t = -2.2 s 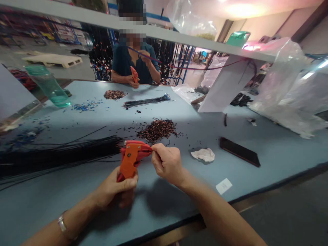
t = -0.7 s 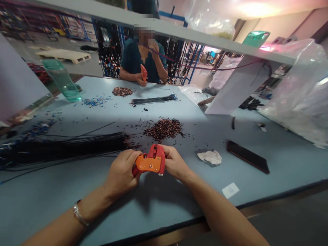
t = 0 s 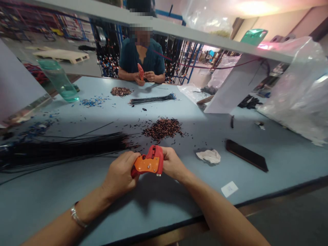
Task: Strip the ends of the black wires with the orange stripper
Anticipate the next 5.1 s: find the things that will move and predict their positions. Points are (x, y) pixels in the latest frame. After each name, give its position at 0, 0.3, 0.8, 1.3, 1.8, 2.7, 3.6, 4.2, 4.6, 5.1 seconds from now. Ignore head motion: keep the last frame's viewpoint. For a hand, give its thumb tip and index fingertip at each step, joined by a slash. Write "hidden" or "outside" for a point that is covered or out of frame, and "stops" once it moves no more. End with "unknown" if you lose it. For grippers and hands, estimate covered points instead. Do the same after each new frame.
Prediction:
orange and red wire stripper: (147, 164) (146, 164) (144, 162) (132, 152) (136, 157) (137, 159) (136, 159) (137, 158) (136, 156) (127, 149)
left hand: (141, 168)/(143, 159) (139, 168)/(140, 165) (141, 167)/(136, 171) (140, 171)/(143, 167) (141, 180)/(146, 176) (140, 182)/(146, 178) (143, 180)/(143, 182) (145, 177)/(140, 181) (145, 173)/(138, 180) (136, 167)/(141, 166)
right hand: (148, 163)/(151, 163) (147, 164)/(150, 165) (148, 161)/(147, 164) (159, 144)/(157, 145) (161, 146)/(155, 148) (163, 147)/(157, 149) (163, 147)/(157, 152) (162, 146)/(156, 151) (162, 146)/(154, 150) (159, 145)/(155, 146)

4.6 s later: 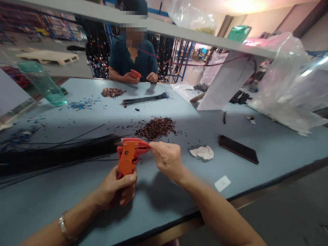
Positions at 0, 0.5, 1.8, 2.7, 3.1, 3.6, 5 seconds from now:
orange and red wire stripper: (127, 159) (117, 152) (139, 169) (139, 170) (138, 168) (122, 156) (128, 160)
left hand: (136, 176)/(130, 183) (126, 170)/(132, 169) (132, 168)/(133, 159) (127, 169)/(132, 167) (133, 170)/(128, 178) (132, 176)/(133, 175) (132, 182)/(136, 182)
right hand: (153, 147)/(146, 151) (151, 146)/(147, 147) (141, 165)/(141, 166) (141, 167)/(143, 169) (140, 166)/(141, 168) (148, 148)/(145, 150) (150, 148)/(146, 150)

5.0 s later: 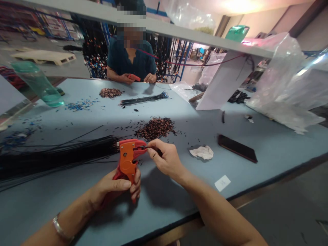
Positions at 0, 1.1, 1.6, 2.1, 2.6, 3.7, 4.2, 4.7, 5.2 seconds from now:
orange and red wire stripper: (128, 162) (122, 157) (127, 165) stops
left hand: (132, 184)/(136, 184) (128, 177)/(140, 168) (130, 192)/(143, 181) (129, 190)/(141, 179) (130, 189)/(142, 179) (134, 187)/(133, 188) (133, 188)/(134, 188) (135, 185)/(131, 189) (135, 183)/(128, 190)

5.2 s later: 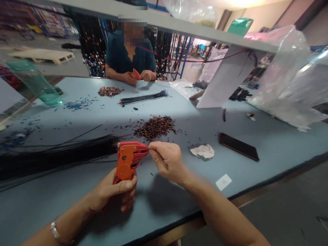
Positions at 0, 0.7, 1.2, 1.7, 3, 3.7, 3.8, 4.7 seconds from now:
orange and red wire stripper: (126, 164) (112, 153) (120, 157) (136, 169) (143, 172) (143, 175) (142, 176) (139, 159)
short black wire: (150, 150) (149, 146) (142, 153) (151, 150) hidden hidden hidden hidden
left hand: (134, 184)/(128, 190) (124, 168)/(127, 169) (130, 182)/(135, 175) (131, 173)/(134, 164) (129, 170)/(133, 164) (130, 169)/(134, 166) stops
right hand: (151, 150)/(148, 155) (151, 148)/(149, 151) (147, 153)/(141, 155) (146, 153)/(143, 154) (141, 163)/(142, 167) (141, 166)/(142, 167) (140, 167)/(141, 168) (144, 157)/(142, 157)

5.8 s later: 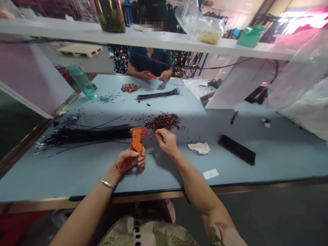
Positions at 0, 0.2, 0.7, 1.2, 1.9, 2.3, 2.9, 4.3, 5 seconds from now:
orange and red wire stripper: (137, 143) (137, 142) (139, 142) (140, 142) (141, 143) (140, 143) (128, 136) (149, 148) (150, 148)
left hand: (139, 155)/(143, 156) (139, 154)/(143, 155) (140, 154)/(145, 154) (142, 154)/(148, 155) (146, 154)/(145, 158) (146, 154)/(142, 159) (134, 145)/(138, 144) (145, 153)/(146, 146) (145, 152)/(146, 147)
right hand: (157, 134)/(154, 135) (156, 134)/(154, 136) (155, 134)/(153, 137) (154, 134)/(153, 136) (155, 134)/(154, 138) (155, 135)/(153, 138) (157, 133)/(156, 135) (148, 145)/(149, 146) (147, 148)/(150, 148)

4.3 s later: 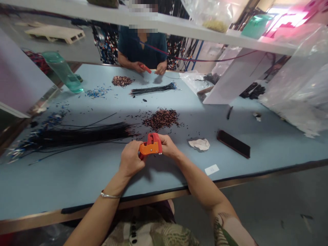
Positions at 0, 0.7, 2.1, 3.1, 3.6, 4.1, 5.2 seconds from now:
orange and red wire stripper: (150, 148) (150, 148) (142, 145) (151, 142) (139, 136) (141, 137) (151, 145)
short black wire: hidden hidden (149, 143) (159, 132) (161, 129) (156, 135) hidden
left hand: (146, 153)/(146, 146) (146, 152)/(146, 147) (149, 157)/(148, 156) (143, 157)/(157, 149) (145, 154)/(149, 148) (151, 156)/(152, 148) (141, 154)/(143, 143)
right hand: (149, 146)/(150, 146) (148, 148)/(151, 148) (148, 145)/(146, 148) (159, 133)/(158, 136) (161, 129)/(159, 131) (156, 135)/(154, 136) (150, 144)/(152, 146)

